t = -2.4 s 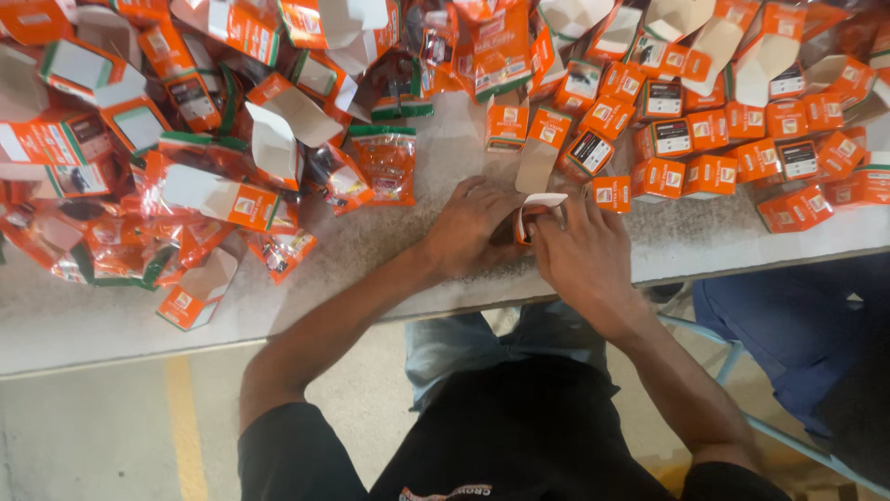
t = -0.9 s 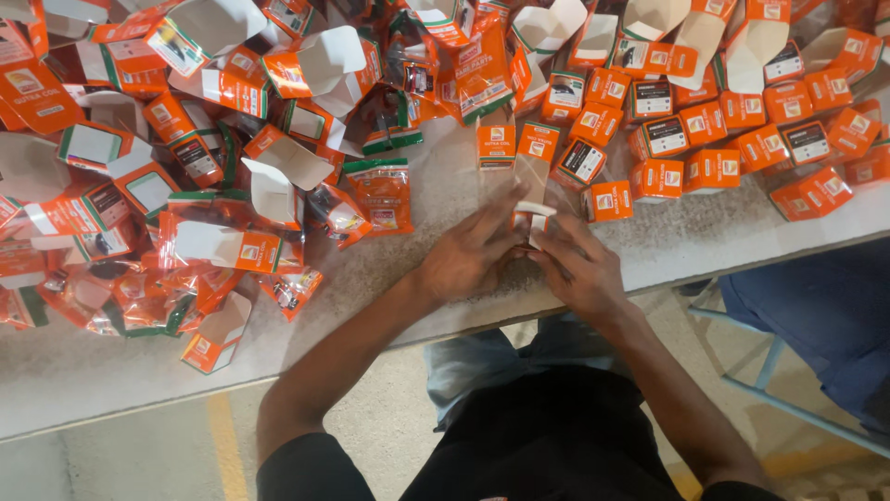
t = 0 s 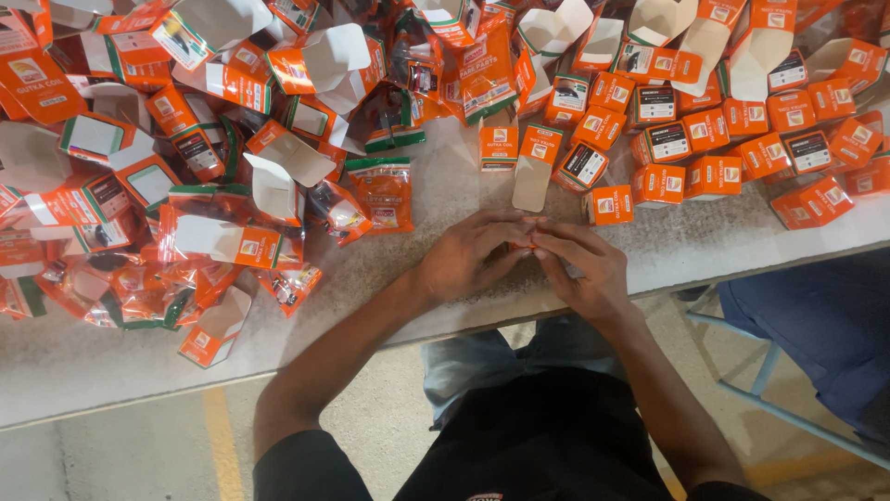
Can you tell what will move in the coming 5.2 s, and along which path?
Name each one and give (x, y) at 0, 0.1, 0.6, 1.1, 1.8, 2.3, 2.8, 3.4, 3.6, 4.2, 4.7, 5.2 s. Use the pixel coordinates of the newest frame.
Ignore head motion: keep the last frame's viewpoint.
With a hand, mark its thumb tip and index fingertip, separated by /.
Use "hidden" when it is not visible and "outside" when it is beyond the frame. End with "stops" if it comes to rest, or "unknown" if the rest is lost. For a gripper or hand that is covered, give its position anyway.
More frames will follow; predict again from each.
small orange carton: (528, 234) (530, 236) (531, 235) (542, 233) (720, 165) (721, 184) stops
small orange carton: (538, 153) (538, 153) (538, 153) (538, 153) (523, 133) (465, 215) (442, 258) (486, 227) (499, 230) (504, 239) (499, 226) (497, 230)
orange plastic pouch: (487, 74) (487, 74) (487, 74) (487, 74) (487, 74) (487, 74) (443, 66) (543, 222) (516, 217) (504, 226) (495, 233) hidden
left hand: (523, 259)/(528, 237) (524, 267)/(524, 249) (518, 255)/(517, 242) (507, 262)/(520, 242) (516, 140)/(537, 118) (468, 223)/(470, 181) (464, 278)/(446, 225) (507, 263)/(487, 198) (521, 264)/(504, 196) (515, 276)/(507, 213) (504, 255)/(481, 205) (486, 264)/(488, 221)
right hand: (537, 248)/(537, 233) (541, 257)/(536, 242) (540, 252)/(537, 234) (523, 258)/(525, 237) (706, 171)/(715, 145) (650, 206)/(659, 184) (466, 72)/(465, 3) (553, 244)/(572, 188) (523, 240)/(542, 212) (508, 244)/(512, 231) (488, 275)/(503, 220) (497, 272)/(498, 234)

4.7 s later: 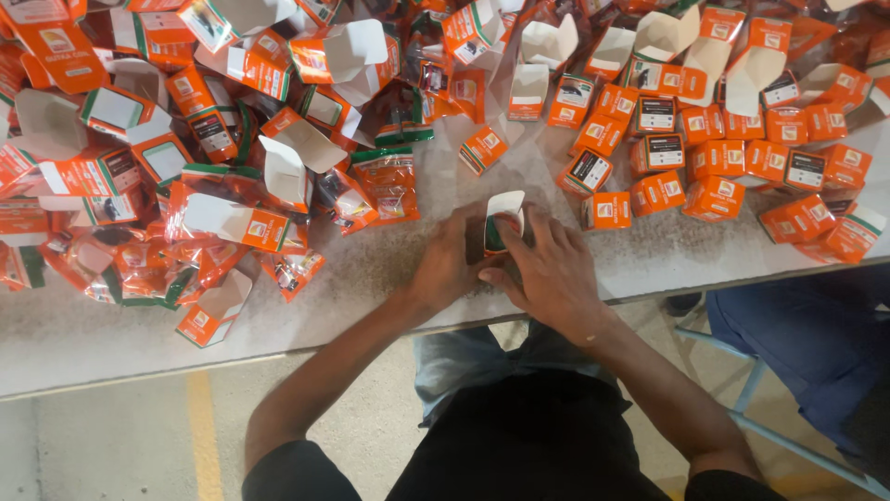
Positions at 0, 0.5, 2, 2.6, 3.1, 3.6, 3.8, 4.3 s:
small orange carton: (502, 227) (501, 231) (498, 257) (563, 195) stops
small orange carton: (483, 149) (483, 149) (483, 149) (483, 149) (488, 182) (485, 250) (490, 248) (496, 251)
orange plastic pouch: (387, 185) (387, 185) (387, 185) (487, 266) (578, 250) (539, 239) (512, 262) (495, 257)
left hand: (504, 258)/(484, 208) (486, 266)/(490, 223) (493, 288)/(492, 266) (462, 247)/(467, 238) (486, 210)/(478, 192) (497, 282)/(483, 254) (488, 279)/(484, 245) (500, 279)/(482, 208)
right hand: (487, 276)/(505, 222) (496, 273)/(500, 237) (503, 285)/(505, 270) (475, 257)/(471, 221) (563, 250)/(549, 233) (533, 257)/(552, 210) (510, 281)/(520, 241) (491, 274)/(504, 252)

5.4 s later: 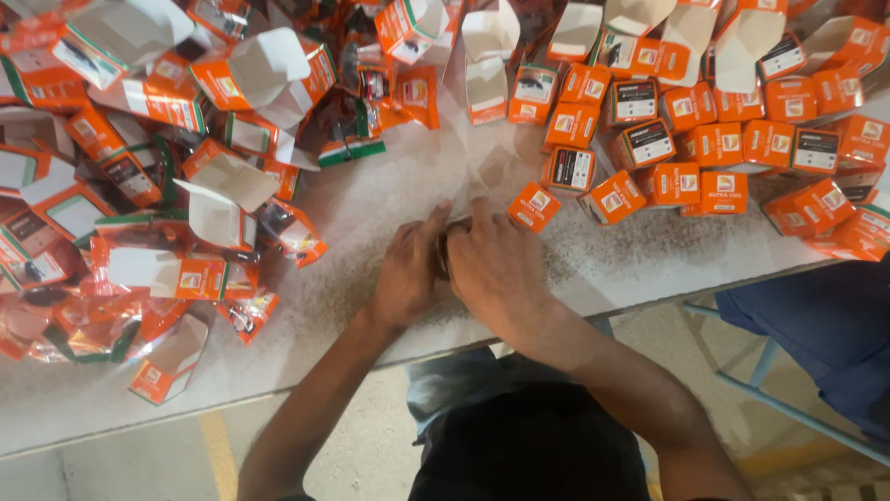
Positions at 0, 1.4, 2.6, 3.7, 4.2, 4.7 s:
small orange carton: (716, 192) (716, 192) (716, 192) (815, 149) (804, 142) (804, 142)
small orange carton: (451, 245) (461, 228) (638, 211) (832, 204) stops
orange plastic pouch: (292, 231) (292, 231) (308, 227) hidden (483, 244) (532, 263)
open orange carton: (487, 90) (487, 90) (487, 90) (487, 90) (487, 90) (456, 54)
small orange carton: (612, 198) (612, 198) (625, 173) hidden hidden hidden
left hand: (464, 280)/(440, 205) (456, 245)/(452, 230) (321, 232)/(304, 201) (342, 232)/(348, 216) (476, 228)/(470, 204) (485, 79)/(464, 40)
right hand: (461, 261)/(467, 249) (482, 240)/(492, 237) (630, 225)/(648, 219) (636, 157)/(644, 109) (487, 251)/(482, 195) (527, 260)/(529, 223)

